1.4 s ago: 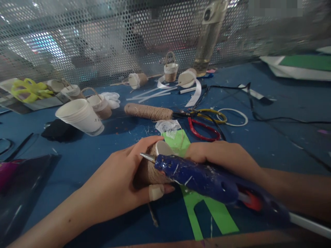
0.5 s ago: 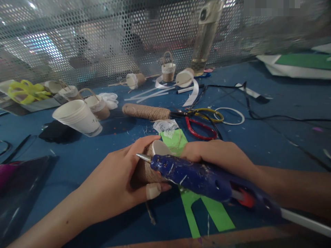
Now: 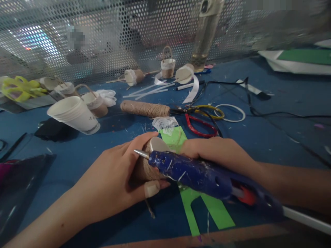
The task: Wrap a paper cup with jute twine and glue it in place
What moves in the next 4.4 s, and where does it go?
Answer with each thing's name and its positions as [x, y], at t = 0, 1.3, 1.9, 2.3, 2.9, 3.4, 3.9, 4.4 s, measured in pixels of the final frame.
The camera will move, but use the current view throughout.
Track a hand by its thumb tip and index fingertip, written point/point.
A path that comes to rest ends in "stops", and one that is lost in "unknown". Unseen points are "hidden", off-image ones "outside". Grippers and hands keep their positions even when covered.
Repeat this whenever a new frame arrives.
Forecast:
right hand: [184, 183]/[189, 172] [186, 184]/[191, 173] [186, 185]/[190, 174] [186, 184]/[189, 172] [187, 186]/[189, 173] [188, 186]/[185, 174] [188, 189]/[181, 173] [188, 186]/[175, 172]

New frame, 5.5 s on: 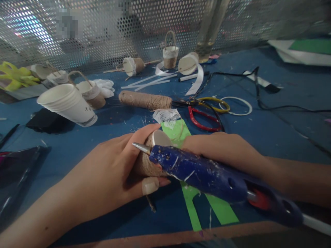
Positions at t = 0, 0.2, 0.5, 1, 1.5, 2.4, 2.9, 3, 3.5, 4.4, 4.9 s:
left hand: [165, 169]/[162, 128] [164, 168]/[162, 127] [161, 170]/[161, 129] [165, 173]/[163, 127] [164, 175]/[163, 130] [165, 175]/[165, 130] [162, 173]/[162, 131] [163, 174]/[162, 131] [166, 177]/[162, 127] [163, 176]/[164, 128] [166, 174]/[163, 128]
right hand: [190, 186]/[174, 166] [190, 177]/[174, 168] [191, 170]/[175, 168] [193, 186]/[184, 170] [194, 187]/[187, 170] [192, 182]/[188, 168] [197, 159]/[187, 169] [197, 161]/[186, 169] [193, 172]/[182, 169] [193, 173]/[183, 168] unknown

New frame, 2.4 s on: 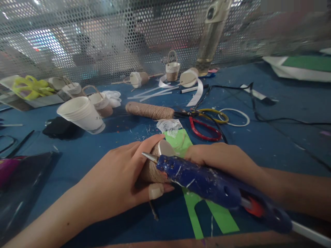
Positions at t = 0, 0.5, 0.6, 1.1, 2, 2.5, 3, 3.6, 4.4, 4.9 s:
right hand: [194, 189]/[190, 176] [198, 168]/[189, 177] [199, 169]/[188, 177] [194, 180]/[185, 177] [195, 181]/[185, 176] unknown

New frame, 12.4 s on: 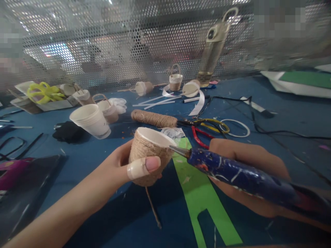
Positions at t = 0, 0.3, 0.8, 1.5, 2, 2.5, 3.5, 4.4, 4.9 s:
twine-wrapped paper cup: [149, 153] [148, 150] [145, 145] [153, 151] [144, 143] [145, 144] [147, 147] [148, 147] [152, 149]
blue hot glue gun: [251, 180] [249, 186] [249, 184] [245, 184] [249, 182] [249, 188] [248, 193] [245, 194] hidden
left hand: [164, 155]/[161, 153] [172, 151]/[162, 142] [171, 160]/[150, 138] [169, 165]/[147, 135] [167, 163]/[150, 138] [165, 161]/[148, 137] [168, 161]/[148, 136] [168, 161]/[147, 134] [169, 165]/[151, 137]

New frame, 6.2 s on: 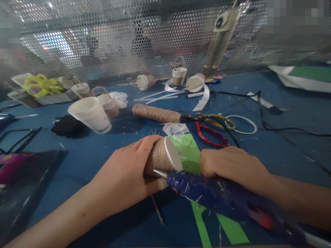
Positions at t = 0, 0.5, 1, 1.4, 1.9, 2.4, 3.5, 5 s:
twine-wrapped paper cup: [162, 156] [163, 156] [163, 158] [164, 160] [164, 163] [164, 163] [160, 160] [166, 164]
blue hot glue gun: [229, 200] [228, 201] [228, 203] [227, 206] [224, 210] [222, 212] [231, 162] [225, 147]
left hand: [159, 174]/[163, 143] [157, 174]/[163, 144] [155, 173]/[163, 144] [153, 174]/[162, 144] [146, 174]/[164, 146] [145, 176]/[164, 147] [156, 183]/[153, 136] [173, 175]/[155, 185]
right hand: [208, 175]/[216, 185] [209, 175]/[216, 187] [204, 175]/[213, 186] [204, 178]/[209, 189] [204, 178]/[207, 191] [207, 186]/[208, 194] [206, 154]/[214, 157] [201, 145]/[211, 149]

